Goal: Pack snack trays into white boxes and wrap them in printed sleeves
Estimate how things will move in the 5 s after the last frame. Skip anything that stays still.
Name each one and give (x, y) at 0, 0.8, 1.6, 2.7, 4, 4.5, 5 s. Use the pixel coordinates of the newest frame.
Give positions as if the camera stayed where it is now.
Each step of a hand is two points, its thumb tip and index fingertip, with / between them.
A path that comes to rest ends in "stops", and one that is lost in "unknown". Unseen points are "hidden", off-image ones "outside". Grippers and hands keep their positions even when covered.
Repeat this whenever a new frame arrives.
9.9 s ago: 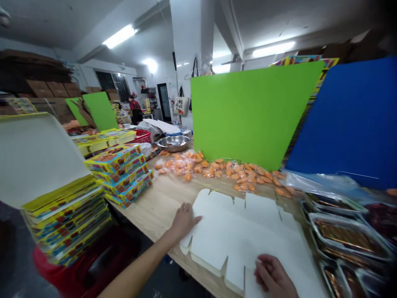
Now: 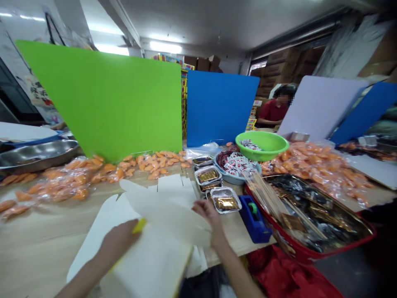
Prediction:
folding printed snack box with white interior: (158, 240) (150, 213) (161, 212) (176, 207) stops
foil snack tray: (225, 201) (225, 201) (225, 202) (177, 214) hidden (180, 222) (180, 222)
wrapped wooden skewers: hidden (245, 164) (155, 217) stops
bunch of orange snacks in clear wrappers: hidden hidden hidden hidden hidden (87, 172) (95, 207)
left hand: (135, 232)/(138, 227) (125, 221)/(126, 215) (127, 216)/(122, 207) (93, 207)/(97, 201) (159, 167)/(157, 167) (93, 155)/(89, 164) (70, 182)/(80, 191)

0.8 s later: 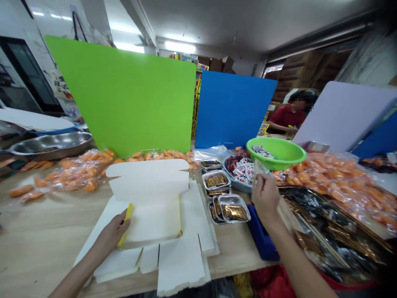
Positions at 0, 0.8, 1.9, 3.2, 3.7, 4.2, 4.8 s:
folding printed snack box with white interior: (153, 211) (165, 212) (179, 208) stops
foil snack tray: (234, 209) (233, 210) (181, 217) hidden (183, 224) stops
wrapped wooden skewers: (256, 171) (159, 218) (159, 218) (159, 218) (159, 218) (159, 218) hidden
bunch of orange snacks in clear wrappers: hidden hidden hidden hidden (98, 166) (103, 204) (160, 213)
left hand: (130, 219)/(132, 212) (133, 215)/(128, 204) (101, 202)/(105, 196) (166, 166)/(163, 166) (104, 151)/(100, 159) (82, 178)/(90, 187) (152, 207)/(150, 208)
right hand: (257, 179)/(255, 177) (214, 203)/(218, 193) (172, 236)/(163, 231) unknown

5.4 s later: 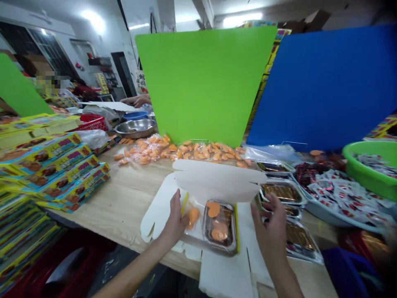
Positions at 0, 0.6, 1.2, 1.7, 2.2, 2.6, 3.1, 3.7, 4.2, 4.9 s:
folding printed snack box with white interior: (211, 214) (209, 219) (210, 230) (208, 241) (206, 208) stops
left hand: (186, 212)/(177, 190) (186, 200)/(187, 187) (176, 242)/(190, 214) (169, 249)/(185, 228) (184, 195)/(191, 194) (184, 196)/(189, 195) (175, 188)/(172, 177) (171, 187)/(165, 200) (177, 195)/(182, 182) (180, 205)/(181, 198)
right hand: (251, 207)/(265, 194) (238, 211)/(236, 202) (232, 252)/(233, 223) (237, 262)/(229, 237) (249, 194)/(240, 193) (237, 194)/(230, 193) (230, 219)/(231, 200) (228, 213)/(230, 198) (225, 206)/(229, 199) (228, 218)/(221, 206)

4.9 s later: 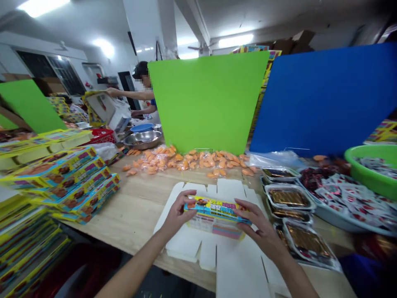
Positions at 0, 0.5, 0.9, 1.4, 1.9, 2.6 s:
folding printed snack box with white interior: (216, 217) (230, 229) (237, 228) (237, 231) (235, 231) (241, 225)
left hand: (194, 211)/(194, 205) (214, 236)/(225, 224) (219, 231)/(233, 226) (221, 232)/(232, 223) (222, 228)/(231, 220) (232, 228)/(237, 220)
right hand: (241, 223)/(234, 212) (256, 234)/(247, 223) (361, 261)/(348, 251) outside outside (336, 297)/(328, 280)

